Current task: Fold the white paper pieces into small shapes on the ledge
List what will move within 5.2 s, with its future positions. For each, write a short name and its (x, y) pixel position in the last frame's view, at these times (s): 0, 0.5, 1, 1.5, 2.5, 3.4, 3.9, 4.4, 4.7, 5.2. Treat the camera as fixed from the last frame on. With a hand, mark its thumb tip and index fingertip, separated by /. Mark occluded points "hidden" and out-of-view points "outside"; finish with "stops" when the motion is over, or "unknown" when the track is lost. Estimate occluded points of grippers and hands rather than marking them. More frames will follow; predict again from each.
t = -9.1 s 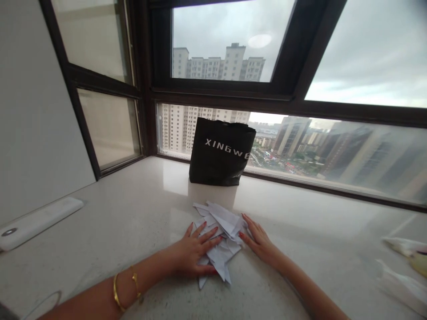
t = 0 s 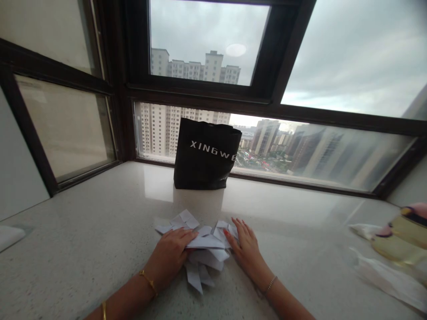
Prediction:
pile of folded white paper pieces: (199, 247) (193, 246) (167, 233) (140, 221) (120, 218) stops
left hand: (188, 248)/(200, 235) (193, 255)/(209, 227) (188, 243)/(187, 223) (174, 230)/(175, 220) (168, 226)/(165, 215) (172, 230)/(165, 217) (183, 239)/(179, 223) (182, 240)/(178, 225) unknown
right hand: (226, 233)/(228, 221) (226, 236)/(219, 227) (221, 246)/(213, 230) (213, 252)/(209, 235) stops

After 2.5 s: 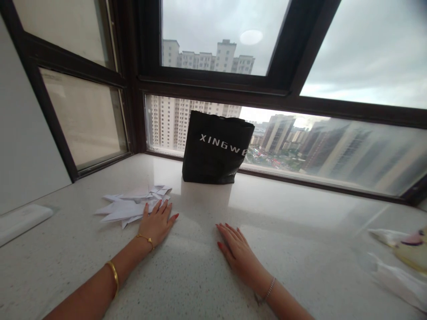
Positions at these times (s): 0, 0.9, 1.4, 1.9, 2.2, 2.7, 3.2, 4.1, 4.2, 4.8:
pile of folded white paper pieces: (133, 206) (133, 206) (133, 206) (133, 206) (133, 206) (133, 206) (134, 204) (144, 202) (145, 202) (158, 211)
left hand: (176, 215)/(173, 205) (180, 219)/(173, 207) (190, 229)/(187, 213) (189, 229)/(186, 215) unknown

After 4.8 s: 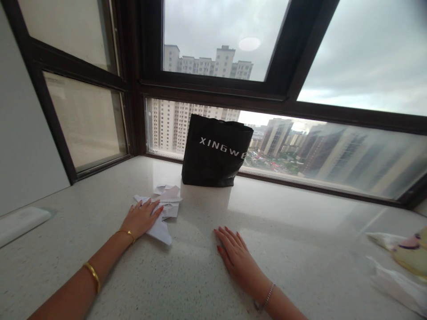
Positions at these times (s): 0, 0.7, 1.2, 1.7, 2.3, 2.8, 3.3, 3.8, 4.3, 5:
pile of folded white paper pieces: (157, 214) (167, 229) (167, 232) (171, 239) (179, 250) (184, 254) (182, 257) (182, 258) (181, 252) (187, 236)
white origami square with raised folds: hidden (184, 220) (184, 220) (191, 225) (200, 231) (211, 243) (223, 230) (212, 240) (209, 245) (213, 226)
left hand: (162, 209)/(159, 203) (167, 195)/(164, 189) (167, 200)/(168, 198) unknown

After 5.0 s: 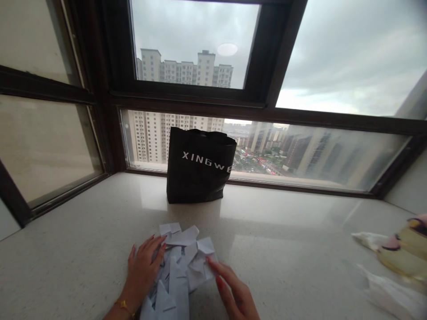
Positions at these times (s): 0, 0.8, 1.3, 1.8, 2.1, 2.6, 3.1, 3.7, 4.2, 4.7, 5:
pile of folded white paper pieces: (171, 280) (166, 280) (163, 302) stops
white origami square with raised folds: (200, 263) (182, 277) (185, 270) (219, 240) (200, 249) (198, 253) (215, 267) (217, 267) (217, 266) (214, 272) (214, 272)
small folded white paper square: (170, 229) (173, 230) (170, 233) (193, 246) (186, 250) (190, 246) hidden hidden hidden hidden hidden
pointed white origami piece: (185, 236) (185, 236) (185, 236) (185, 236) (185, 236) (185, 236) (185, 236) (185, 244) (178, 227) (163, 231) (163, 231)
left hand: (161, 249)/(166, 239) (161, 246)/(165, 241) (156, 241)/(163, 232) (186, 264)/(184, 233) (188, 274)/(188, 239) (187, 259)/(191, 247) (176, 254)/(182, 243) (169, 249)/(167, 256) (163, 240)/(161, 245) (171, 253)/(174, 246) (172, 261)/(168, 255)
right hand: (215, 285)/(205, 264) outside/(191, 279) (199, 315)/(193, 271) (223, 293)/(228, 254) (210, 298)/(208, 259) (211, 296)/(206, 262) (220, 267)/(213, 264) (223, 265)/(215, 259) (224, 265)/(217, 262) (220, 269)/(213, 267) (220, 268)/(213, 264)

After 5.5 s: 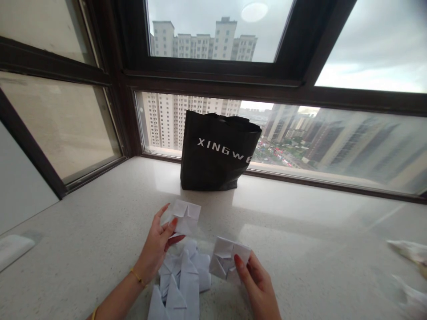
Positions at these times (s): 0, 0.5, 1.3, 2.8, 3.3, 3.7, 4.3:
pile of folded white paper pieces: (179, 283) (179, 283) (179, 283) (179, 283) (179, 283) (177, 291) (177, 305)
white origami square with raised folds: (230, 260) (226, 263) (220, 257) (258, 222) (259, 223) (262, 225) (262, 225)
small folded white paper square: (185, 217) (219, 244) hidden hidden hidden hidden hidden
left hand: (179, 222)/(172, 210) (208, 265)/(214, 247) (211, 265)/(221, 261) (167, 216)/(165, 207) (177, 226)/(178, 212) (173, 231)/(175, 226) outside/(156, 306)
right hand: (237, 261)/(232, 259) (234, 267)/(232, 275) (226, 264)/(224, 259) (266, 220)/(265, 222) (260, 224)/(261, 217) (199, 297)/(202, 251) (201, 283)/(205, 275)

